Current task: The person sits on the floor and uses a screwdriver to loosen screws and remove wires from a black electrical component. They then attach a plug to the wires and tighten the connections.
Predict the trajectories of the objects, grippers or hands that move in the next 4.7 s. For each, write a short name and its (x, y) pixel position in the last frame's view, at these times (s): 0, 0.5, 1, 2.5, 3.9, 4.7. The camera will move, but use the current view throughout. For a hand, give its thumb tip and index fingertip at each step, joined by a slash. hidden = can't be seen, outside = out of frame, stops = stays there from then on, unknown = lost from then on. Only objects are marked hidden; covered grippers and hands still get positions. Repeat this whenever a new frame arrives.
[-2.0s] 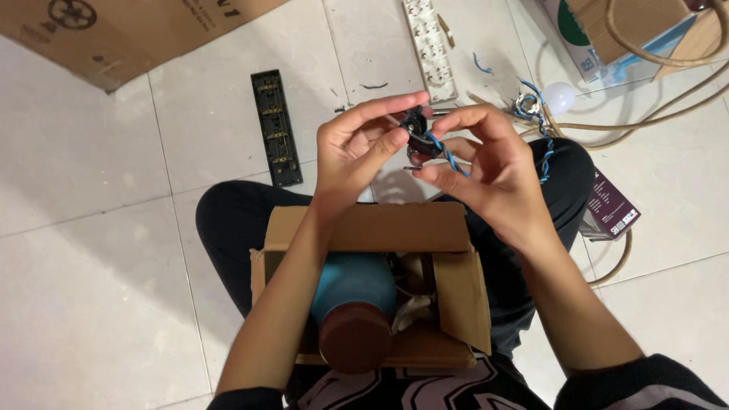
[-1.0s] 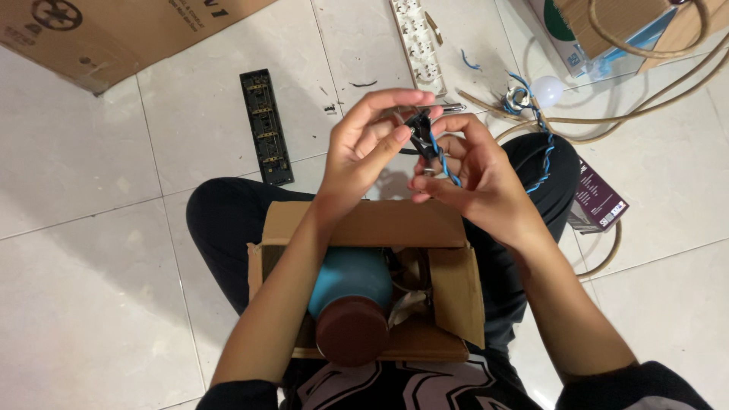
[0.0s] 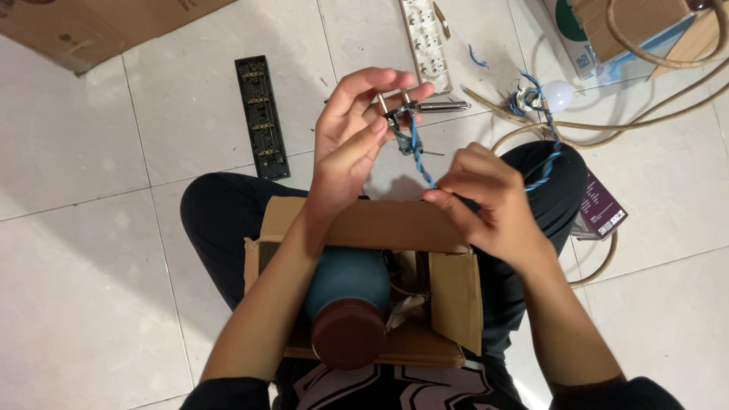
black two-pin plug insert: (402, 123) (421, 140) (415, 125) (402, 108) (424, 136) (419, 134)
twisted blue and black wire: (428, 180) (461, 190) (453, 185) (446, 183) (448, 199) (459, 201)
small metal grounding clip: hidden hidden hidden (502, 160) (487, 172) (483, 161)
left hand: (386, 121)/(389, 82) (417, 158)/(407, 100) (422, 160)/(434, 98) (411, 135)/(418, 83) (406, 136)/(423, 106) (402, 133)/(424, 117)
right hand: (425, 196)/(441, 196) (463, 212)/(481, 223) (453, 201)/(463, 212) (542, 156)/(513, 110) (500, 161)/(499, 143) (481, 172)/(504, 148)

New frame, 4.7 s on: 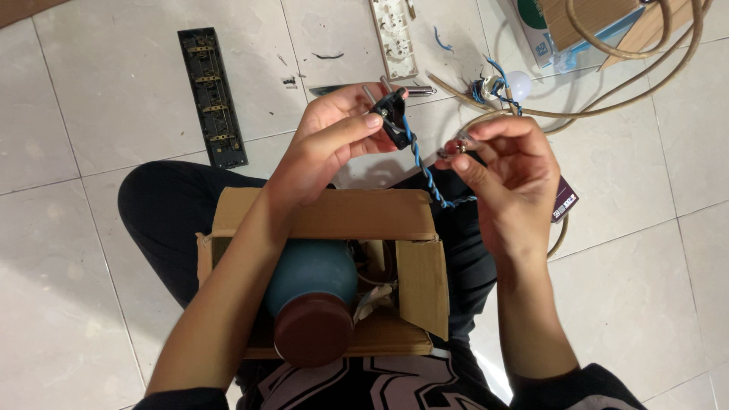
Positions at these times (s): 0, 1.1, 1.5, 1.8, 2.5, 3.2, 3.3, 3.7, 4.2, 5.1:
black two-pin plug insert: (392, 116) (413, 127) (430, 166) (434, 178) (438, 169) (432, 145) (434, 146) (433, 149) (438, 156) (437, 172)
twisted blue and black wire: (433, 188) (432, 193) (452, 218) (450, 216) (444, 210) (453, 187) (454, 187) (518, 130) (519, 131) (531, 156)
small metal grounding clip: (458, 146) (461, 120) (479, 124) (471, 136) (505, 152) (473, 165) (472, 164) (450, 165) (450, 155) (450, 169)
left hand: (374, 115)/(397, 98) (388, 117)/(414, 103) (407, 173)/(413, 142) (416, 191)/(437, 157) (427, 174)/(457, 145) (412, 147)/(438, 133) (409, 152)/(436, 129) (414, 156)/(441, 129) (417, 167)/(443, 138) (411, 175)/(433, 151)
right hand: (457, 157)/(480, 132) (471, 130)/(482, 96) (486, 135)/(503, 96) (482, 143)/(494, 115) (511, 150)/(537, 142) (470, 170)/(520, 172) (469, 168)/(513, 168) (449, 172)/(468, 169) (454, 164)/(468, 174) (444, 189)/(458, 190)

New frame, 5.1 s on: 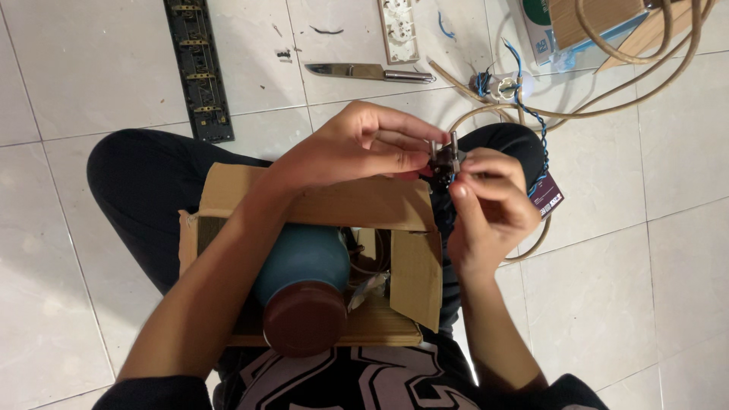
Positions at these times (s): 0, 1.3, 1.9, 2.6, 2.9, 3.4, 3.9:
black two-pin plug insert: (444, 163) (431, 178) (440, 190) (447, 189) (446, 191) (448, 176) (451, 188)
twisted blue and black wire: (543, 154) (541, 146) (546, 146) (545, 143) (540, 141) stops
left hand: (418, 165)/(440, 140) (425, 196)/(422, 167) (428, 210)/(435, 178) (430, 205)/(438, 188) (432, 207)/(427, 197) (446, 187)/(449, 167) (448, 213)/(429, 197)
right hand: (450, 182)/(464, 184) (416, 203)/(437, 159) (437, 213)/(440, 176) (443, 213)/(447, 175) (443, 213)/(448, 180) (463, 191)/(440, 168) (437, 210)/(469, 153)

